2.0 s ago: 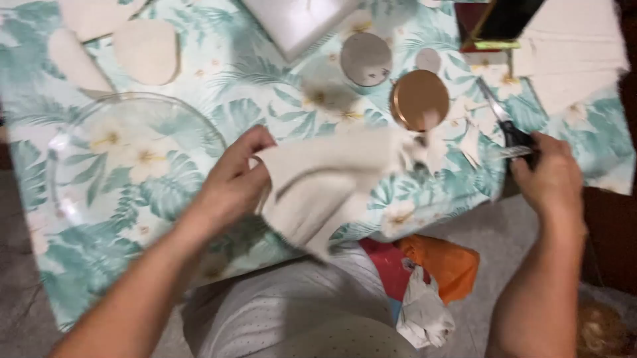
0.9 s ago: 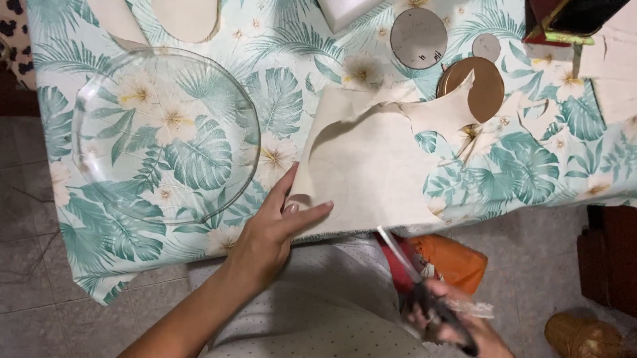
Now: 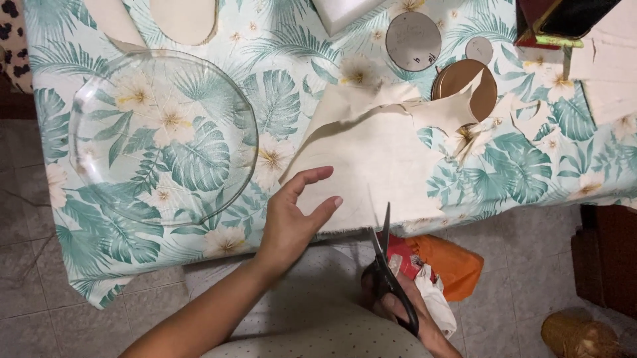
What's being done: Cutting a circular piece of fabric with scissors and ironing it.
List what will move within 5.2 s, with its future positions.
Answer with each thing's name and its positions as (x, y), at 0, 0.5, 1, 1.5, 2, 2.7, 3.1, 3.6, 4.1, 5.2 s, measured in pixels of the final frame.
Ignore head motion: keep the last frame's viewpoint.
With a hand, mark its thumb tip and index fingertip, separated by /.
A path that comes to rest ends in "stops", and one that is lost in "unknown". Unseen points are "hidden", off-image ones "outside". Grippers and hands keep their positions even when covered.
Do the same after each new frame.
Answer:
black-handled scissors: (382, 264) (379, 249) (379, 245) (379, 246) (373, 251) (374, 249) (374, 250) (373, 252) stops
cream fabric piece: (364, 164) (376, 162) (377, 161) (376, 159) (372, 157) (375, 166) (373, 166) (372, 166) (370, 165) (369, 172)
left hand: (338, 199)/(332, 172) (354, 201)/(340, 156) (361, 196)/(336, 143) (356, 200)/(331, 149) (351, 197)/(326, 147) (351, 216)/(331, 163) (350, 216)/(330, 161) (347, 215)/(330, 162) (345, 216)/(332, 162) (342, 223)/(336, 170)
right hand: (385, 292)/(363, 285) (384, 273)/(361, 273) (383, 268)/(355, 274) (384, 277)/(354, 278) (355, 274)/(366, 291) (355, 267)/(365, 284) (353, 272)/(369, 290) (354, 275)/(378, 291) (358, 282)/(379, 298) (360, 280)/(379, 299)

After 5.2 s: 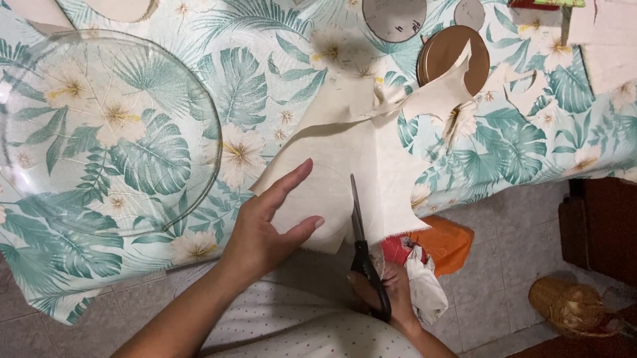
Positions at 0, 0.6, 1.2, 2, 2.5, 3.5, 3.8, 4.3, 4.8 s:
cream fabric piece: (348, 164) (349, 168) (343, 173) (342, 176) (340, 180) (335, 188) (333, 189) (334, 193) (331, 196)
left hand: (320, 223)/(310, 164) (315, 212)/(311, 166) (319, 225)/(310, 170) (319, 225)/(311, 173) (317, 225)/(310, 171) (313, 225)/(313, 175) (312, 226)/(311, 178) (312, 227)/(313, 179) (305, 231)/(312, 185)
right hand: (347, 276)/(367, 295) (349, 280)/(384, 295) (387, 269)/(368, 273) (341, 270)/(359, 290) (345, 270)/(363, 288) (349, 272)/(362, 286) (348, 271)/(367, 297) (356, 273)/(380, 296) (362, 278)/(394, 292)

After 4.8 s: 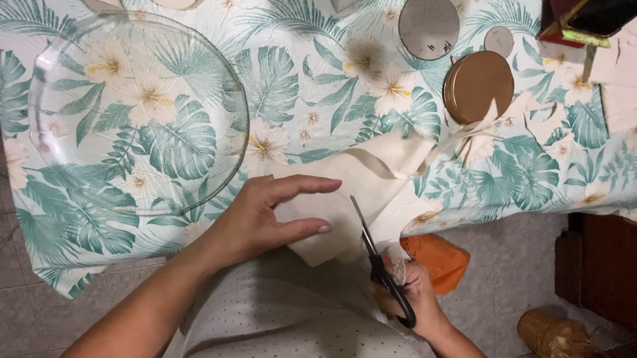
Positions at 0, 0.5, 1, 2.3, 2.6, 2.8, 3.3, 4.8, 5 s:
black-handled scissors: (376, 262) (376, 257) (375, 257) hidden (376, 264) (368, 257) (364, 254) (364, 260) (367, 253)
cream fabric piece: (354, 199) (354, 203) (354, 206) hidden (355, 208) (375, 211) (347, 211) (360, 208) (358, 198)
right hand: (368, 285)/(400, 302) (365, 282)/(384, 312) (367, 282)/(391, 308) (425, 262)/(424, 267) (383, 280)/(379, 282) (361, 278)/(383, 294) (356, 279)/(380, 292) (354, 281)/(389, 295) (356, 276)/(381, 291)

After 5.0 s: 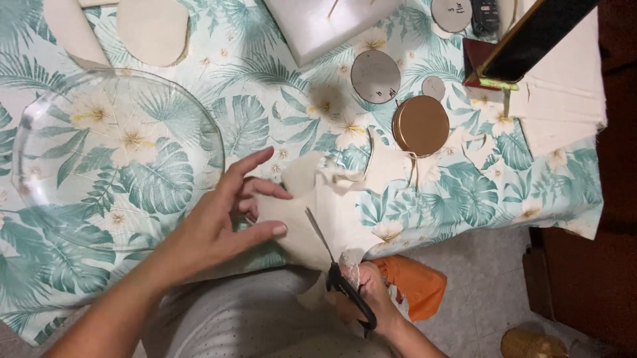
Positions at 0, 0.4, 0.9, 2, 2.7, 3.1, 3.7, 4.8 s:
black-handled scissors: (335, 271) (327, 265) (321, 269) (322, 273) (321, 274) (325, 278) (325, 280) (309, 252)
cream fabric piece: (320, 219) (296, 223) (280, 235) (270, 244) (264, 248) (261, 251) (259, 250) (268, 198)
left hand: (280, 230)/(270, 151) (271, 227)/(256, 189) (264, 238)/(251, 200) (265, 242)/(250, 203) (264, 242)/(248, 205) (262, 248)/(254, 207) (263, 249)/(255, 210) (245, 212)/(264, 177)
right hand: (327, 294)/(350, 306) (316, 291)/(334, 305) (317, 286)/(329, 309) (318, 291)/(328, 308) (324, 288)/(332, 308) (315, 300)/(342, 310) (317, 301)/(346, 310) (286, 279)/(306, 312)

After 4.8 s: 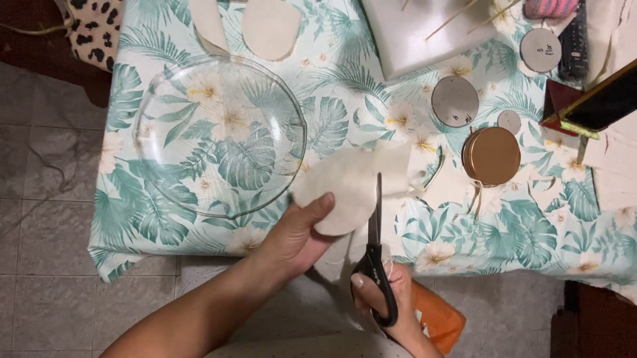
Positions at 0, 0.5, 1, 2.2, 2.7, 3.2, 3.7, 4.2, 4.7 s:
cream fabric piece: (348, 194) (330, 196) (332, 200) (326, 194) (326, 195) (334, 201) (332, 200) stops
left hand: (334, 201)/(342, 174) (327, 199)/(322, 165) (331, 209)/(331, 179) (328, 205)/(328, 171) (326, 201)/(328, 172) (336, 213)/(342, 194) (334, 211)/(337, 189) (318, 196)/(330, 178) (304, 187)/(326, 171)
right hand: (350, 272)/(363, 308) (341, 269)/(350, 295) (342, 263)/(348, 285) (345, 266)/(363, 298) (345, 270)/(371, 296) (349, 267)/(354, 289) (347, 266)/(364, 299) stops

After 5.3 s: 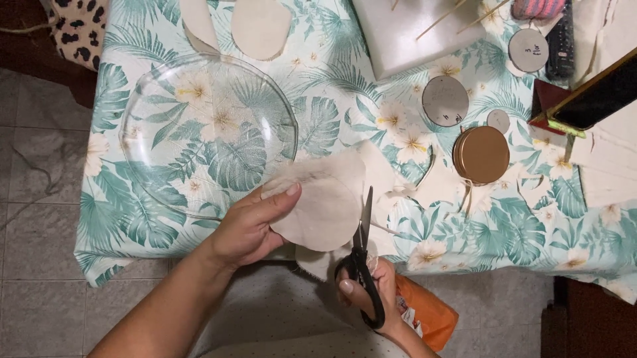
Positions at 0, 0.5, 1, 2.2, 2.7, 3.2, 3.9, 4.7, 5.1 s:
left hand: (295, 191)/(321, 178) (297, 192)/(323, 181) (299, 193)/(325, 180) (303, 197)/(332, 191) (323, 211)/(329, 183) (325, 201)/(333, 180) (329, 204)/(340, 193) (322, 199)/(331, 177) (317, 196)/(324, 175)
right hand: (338, 277)/(345, 297) (335, 273)/(345, 292) (333, 270)/(342, 294) (341, 277)/(356, 301) (340, 263)/(354, 290) (337, 269)/(343, 283) (338, 263)/(347, 291) (338, 267)/(351, 294) (337, 269)/(347, 293)

